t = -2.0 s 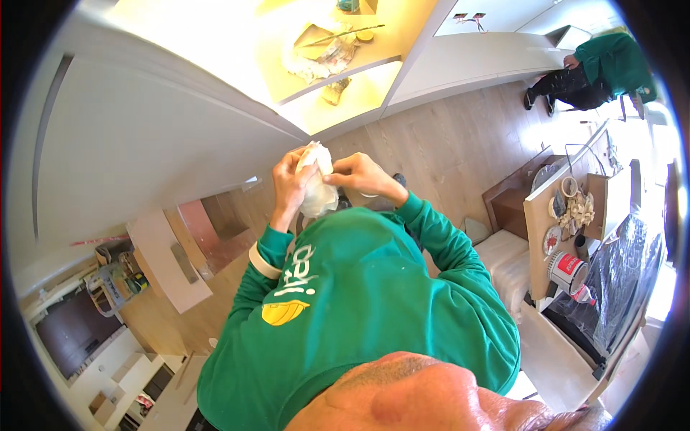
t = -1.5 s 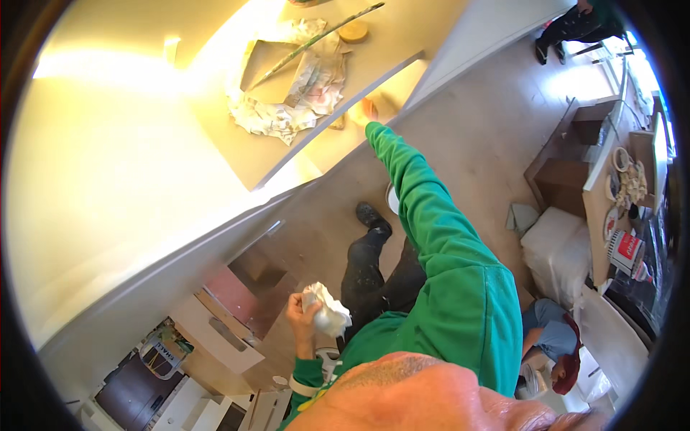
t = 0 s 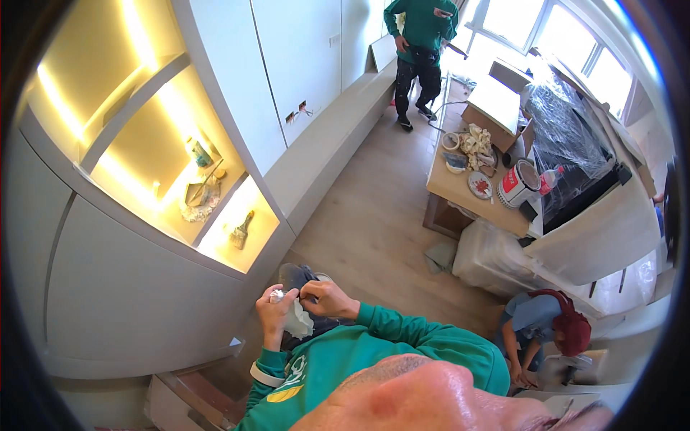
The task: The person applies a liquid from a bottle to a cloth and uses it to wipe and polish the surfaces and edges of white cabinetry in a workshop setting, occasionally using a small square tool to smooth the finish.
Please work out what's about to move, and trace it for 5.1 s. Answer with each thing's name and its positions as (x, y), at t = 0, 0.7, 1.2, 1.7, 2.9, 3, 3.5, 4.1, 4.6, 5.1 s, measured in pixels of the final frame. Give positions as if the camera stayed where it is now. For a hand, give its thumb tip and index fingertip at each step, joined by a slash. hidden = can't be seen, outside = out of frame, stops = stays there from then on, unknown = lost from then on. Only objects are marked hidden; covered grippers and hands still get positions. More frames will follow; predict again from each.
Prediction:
crumpled white cloth: (295, 317) (300, 307) (289, 321) (286, 294) (204, 213) (200, 213) (167, 217) (166, 202) (174, 126) hidden
small folded black sandpaper: (309, 297) (308, 280) (305, 273) (270, 257) (197, 252) (189, 253) (163, 258) (165, 247) (110, 229) hidden
left hand: (295, 293)/(284, 286) (301, 287)/(297, 275) (283, 297)/(281, 283) (261, 265)/(264, 264) (194, 250)/(195, 244) (185, 249)/(189, 245) (149, 253)/(161, 249) (160, 245)/(159, 237) (96, 226)/(101, 221) unknown
right hand: (304, 300)/(304, 295) (316, 280)/(312, 270) (312, 271)/(307, 265) (286, 293)/(277, 269) (203, 249)/(207, 211) (197, 247)/(204, 205) (172, 246)/(170, 215) (164, 238)/(167, 197) (159, 149)/(165, 134) unknown

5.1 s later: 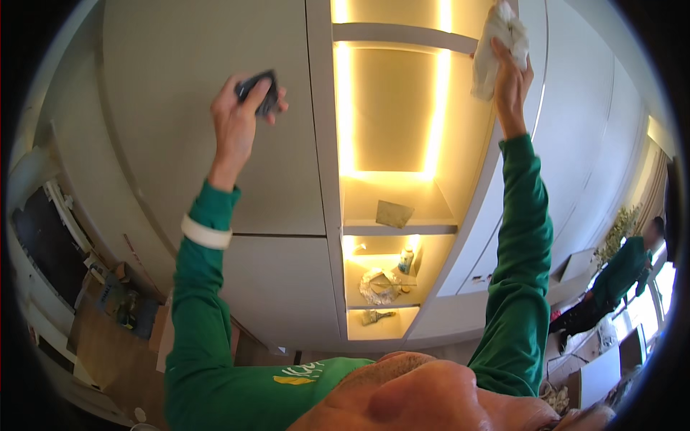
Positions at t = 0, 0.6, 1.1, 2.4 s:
crumpled white cloth: (498, 45) outside outside (464, 19)
small folded black sandpaper: (258, 93) outside outside hidden
left hand: (268, 82)/(269, 82) outside outside outside
right hand: (497, 41)/(500, 34) outside outside outside

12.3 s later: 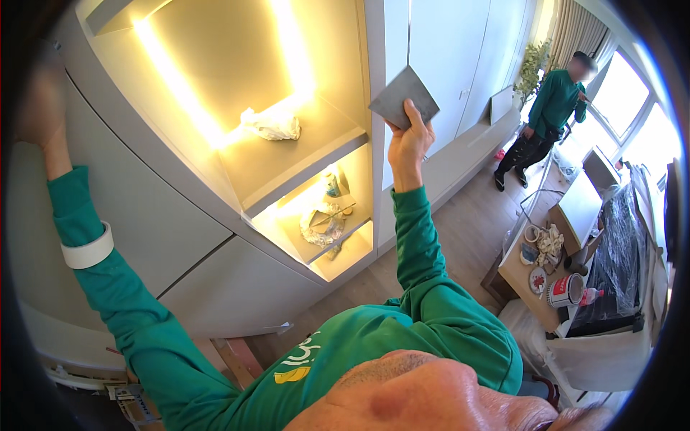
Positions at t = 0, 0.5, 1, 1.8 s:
flat gray square sheet: (404, 100) (384, 86) (388, 65) (391, 5)
right hand: (409, 101)/(411, 96) (387, 83)/(392, 83) (391, 64)/(393, 62) (395, 3)/(399, 3)

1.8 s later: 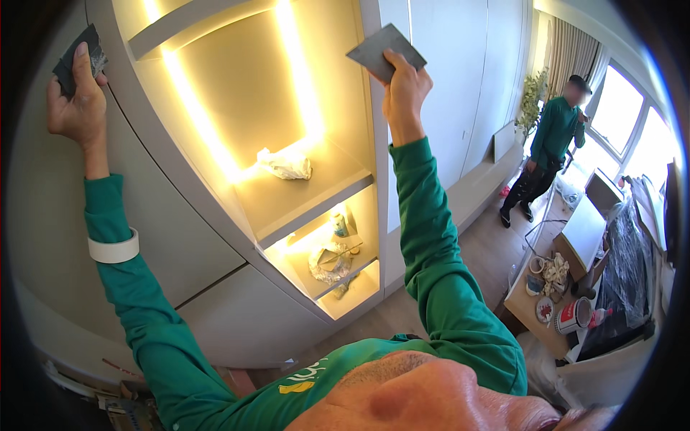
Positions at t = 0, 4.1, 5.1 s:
small folded black sandpaper: (79, 62) (253, 97) (334, 133)
flat gray square sheet: (386, 54) (425, 247) (438, 290)
left hand: (86, 45)/(87, 61) (252, 92)/(249, 88) (347, 127)/(341, 122)
right hand: (390, 51)/(393, 51) (421, 245)/(423, 240) (438, 288)/(439, 285)

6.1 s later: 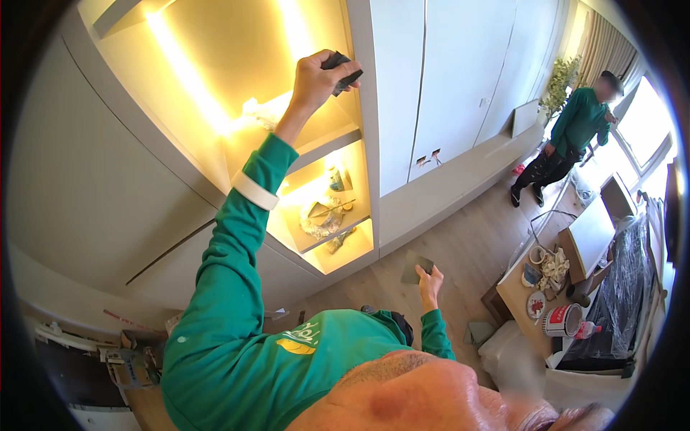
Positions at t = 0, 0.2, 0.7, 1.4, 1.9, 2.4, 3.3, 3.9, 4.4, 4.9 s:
small folded black sandpaper: (342, 71) (345, 56) (344, 44) (324, 99) (343, 19) (320, 58) (318, 41) (351, 61) (266, 120) (271, 268)
flat gray square sheet: (417, 268) (414, 269) (419, 280) (420, 281) (422, 289) (420, 284) (416, 279) (415, 284) (425, 227) (279, 155)
left hand: (355, 65)/(349, 72) (357, 45)/(351, 52) (358, 41)/(352, 41) (335, 87)/(334, 90) (363, 15)/(358, 21) (339, 57)/(330, 51) (347, 38)/(324, 51) (374, 68)/(367, 70) (280, 117)/(280, 119) (279, 266)/(279, 263)
right hand: (418, 266)/(420, 262) (415, 267)/(417, 263) (419, 276)/(421, 273) (421, 277)/(424, 271) (423, 286)/(425, 281) (419, 281)/(422, 277) (417, 278)/(420, 274) (417, 281)/(419, 277) (428, 227)/(432, 221) (273, 147)/(285, 125)

